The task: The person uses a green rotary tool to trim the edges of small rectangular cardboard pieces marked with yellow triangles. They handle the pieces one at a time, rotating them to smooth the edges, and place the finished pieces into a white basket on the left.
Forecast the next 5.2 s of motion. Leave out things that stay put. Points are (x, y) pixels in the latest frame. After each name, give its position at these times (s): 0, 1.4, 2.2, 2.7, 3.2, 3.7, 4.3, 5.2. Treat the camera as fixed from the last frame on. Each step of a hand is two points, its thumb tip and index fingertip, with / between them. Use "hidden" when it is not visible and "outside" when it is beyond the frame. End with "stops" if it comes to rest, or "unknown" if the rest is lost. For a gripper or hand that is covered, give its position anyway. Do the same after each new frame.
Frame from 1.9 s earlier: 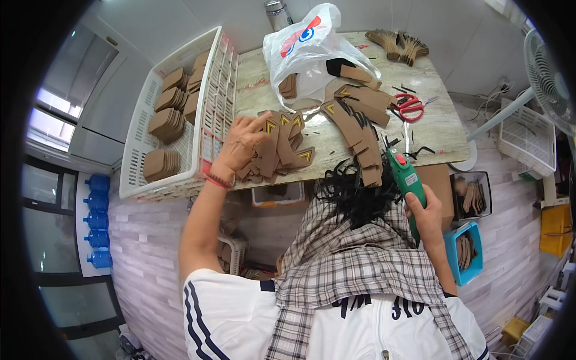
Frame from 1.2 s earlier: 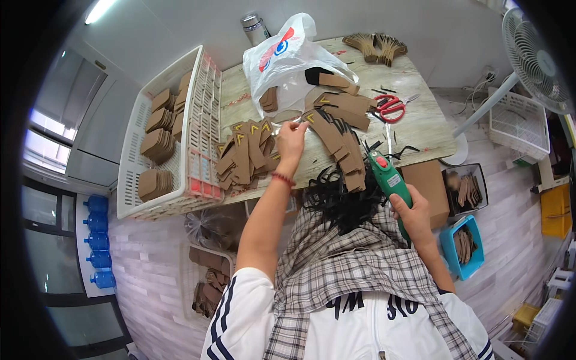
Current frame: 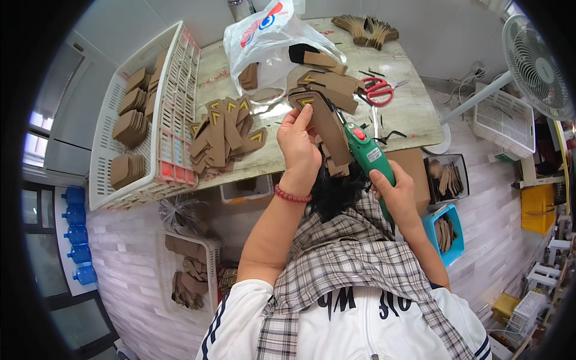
green rotary trimming tool: (371, 159) (375, 166) (378, 164) (378, 168) (372, 171) stops
brown piece with yellow triangle: (327, 125) (327, 135) (329, 143) (289, 118) (291, 121) (296, 116) (307, 113) (302, 111)
left hand: (306, 105)/(304, 105) (322, 121)/(326, 115) (329, 134)/(331, 129) (294, 134)/(296, 133) (315, 129)/(316, 127) (321, 131)/(321, 129) (326, 143)/(327, 140) (323, 136)/(322, 133)
right hand: (371, 172)/(373, 168) (376, 179)/(376, 168) (379, 179)/(378, 168) (378, 180)/(379, 173) (373, 186)/(374, 177) (374, 186)/(376, 177) (375, 190)/(377, 178) (376, 193)/(380, 180)

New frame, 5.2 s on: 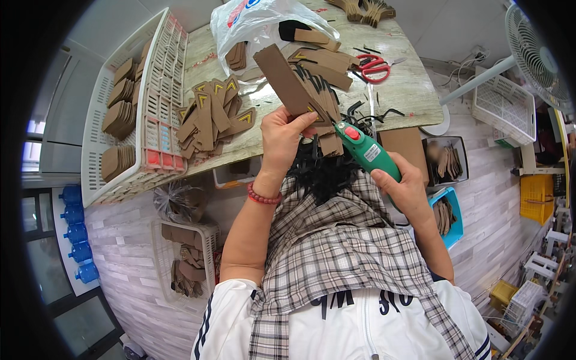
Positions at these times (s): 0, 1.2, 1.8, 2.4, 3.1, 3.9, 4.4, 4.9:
green rotary trimming tool: (369, 154) (360, 141) (367, 145) (360, 142) (369, 144) (378, 148) stops
brown piece with yellow triangle: (290, 86) (280, 97) (203, 115) stops
brown piece with yellow triangle: (302, 93) (302, 93) (307, 98) (296, 95) (326, 108) (333, 131) (318, 116) (323, 129)
left hand: (314, 113)/(312, 110) (305, 117)/(307, 115) (298, 84)/(281, 85) (289, 81)/(281, 79) (304, 85)/(300, 87) (322, 106)/(321, 105) (311, 101)/(313, 96) (321, 113)/(324, 111)
right hand: (372, 173)/(377, 160) (365, 158)/(366, 149) (367, 161)/(369, 154) (363, 155)/(364, 151) (368, 159)/(370, 149) (379, 166)/(378, 156) (376, 172)/(375, 158) (380, 171)/(378, 159)

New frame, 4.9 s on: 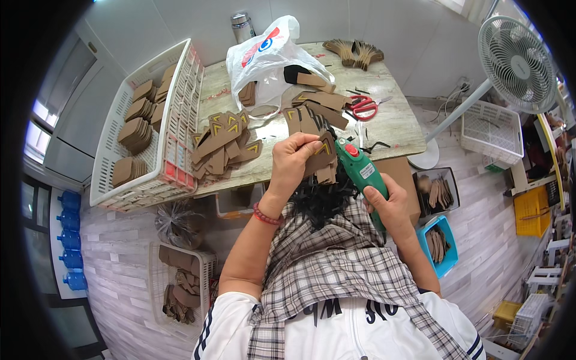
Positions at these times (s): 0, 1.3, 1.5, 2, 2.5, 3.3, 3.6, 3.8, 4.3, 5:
green rotary trimming tool: (364, 174) (360, 174) (360, 171) (354, 174) (354, 175) (359, 173) (354, 171) (356, 173) (350, 167) (354, 175)
brown piece with yellow triangle: (319, 157) (309, 148) (311, 146) (311, 150) (312, 150) hidden hidden hidden hidden (226, 146)
brown piece with yellow triangle: (292, 121) (292, 121) (292, 121) (292, 121) (292, 121) (292, 121) (292, 127) (291, 131) (290, 138) (322, 147)
left hand: (317, 144)/(319, 142) (314, 140)/(312, 138) (310, 137)/(308, 136) (305, 135)/(302, 134) (305, 137)/(303, 136) (241, 118)/(232, 113) (294, 121)/(274, 109) (286, 123)/(265, 108) (268, 118)/(267, 117) (304, 130)/(304, 131)
right hand: (365, 188)/(364, 181) (363, 192)/(364, 182) (362, 186)/(363, 179) (357, 189)/(359, 185) (356, 189)/(358, 186) (359, 186)/(360, 181) (354, 187)/(359, 181) (355, 184)/(358, 181) (351, 184)/(358, 178) (355, 188)/(358, 184)

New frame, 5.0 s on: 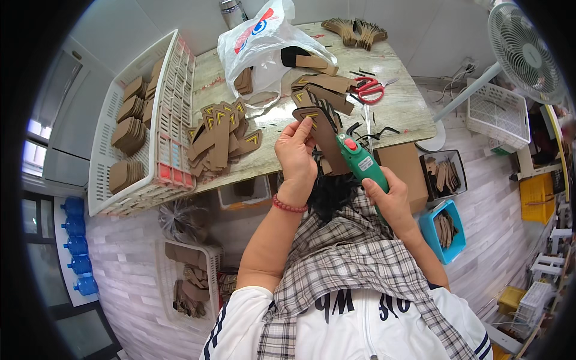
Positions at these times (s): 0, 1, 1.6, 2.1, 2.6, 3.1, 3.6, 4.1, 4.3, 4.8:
green rotary trimming tool: (363, 166) (366, 166) (365, 165) (368, 165) (365, 162) (364, 160) (367, 161) stops
brown piece with yellow triangle: (327, 139) (318, 148) (318, 156) (212, 137) stops
brown piece with yellow triangle: (308, 110) (308, 110) (308, 110) (308, 110) (310, 113) (293, 109) (332, 130) (341, 143) (337, 145) (323, 132)
left hand: (306, 118)/(305, 119) (313, 126)/(316, 124) (321, 138)/(322, 138) (253, 100)/(248, 98) (307, 96)/(294, 100) (281, 96)/(285, 97) (314, 112)/(313, 113) (328, 123)/(328, 125) (327, 125)/(329, 125) (317, 119)/(321, 116)
right hand: (364, 181)/(367, 175) (368, 183)/(369, 175) (367, 183)/(368, 174) (369, 181)/(370, 173) (368, 175)/(369, 170) (365, 174)/(367, 169) (369, 176)/(370, 169) (373, 173)/(372, 169) (374, 174)/(374, 168) (372, 178)/(372, 170)

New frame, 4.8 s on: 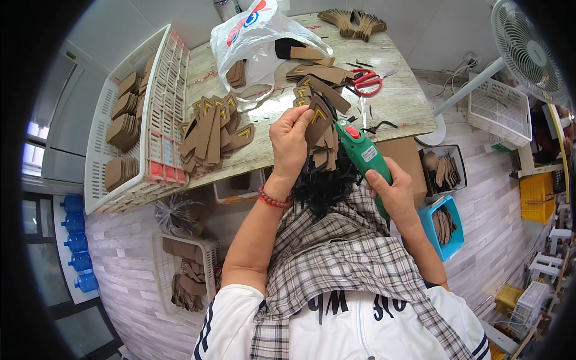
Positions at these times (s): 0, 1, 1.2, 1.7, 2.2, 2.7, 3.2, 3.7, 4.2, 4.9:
green rotary trimming tool: (365, 156) (361, 156) (357, 158) (356, 161) (350, 161) (363, 163) (357, 155) (360, 154) stops
brown piece with yellow triangle: (316, 125) (302, 133) (293, 130) (292, 129) (280, 131) (201, 121) stops
brown piece with yellow triangle: hidden hidden hidden hidden (308, 112) (315, 124) (299, 118) (323, 127) (332, 139) (315, 130)
left hand: (310, 111)/(315, 108) (308, 122)/(305, 120) (301, 119)/(296, 117) (301, 121)/(294, 119) (282, 120)/(276, 119) (313, 111)/(280, 99) (284, 106)/(284, 107) (305, 108)/(301, 108) (319, 119)/(316, 119) (309, 118)/(311, 113)
right hand: (367, 172)/(368, 164) (364, 174)/(364, 164) (361, 176)/(363, 165) (360, 180)/(362, 166) (355, 179)/(358, 167) (365, 177)/(366, 170) (358, 170)/(361, 165) (361, 170)/(363, 164) (366, 168)/(367, 161) (364, 174)/(365, 163)

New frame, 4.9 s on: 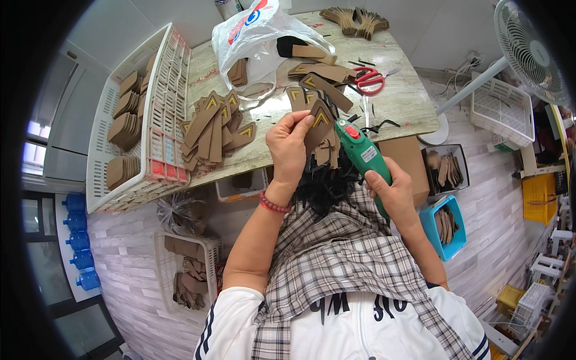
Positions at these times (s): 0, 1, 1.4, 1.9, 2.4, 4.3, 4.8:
brown piece with yellow triangle: (317, 129) (204, 127) (204, 127) (204, 127) (204, 127) hidden hidden
brown piece with yellow triangle: (298, 102) (298, 102) (294, 106) (311, 121) (331, 133) (215, 127) (215, 127)
left hand: (310, 117)/(312, 112) (283, 100)/(264, 96) (296, 98)/(283, 95) (296, 100)/(297, 100) (317, 107)/(317, 110) (314, 102)/(293, 88) (295, 91)/(296, 93)

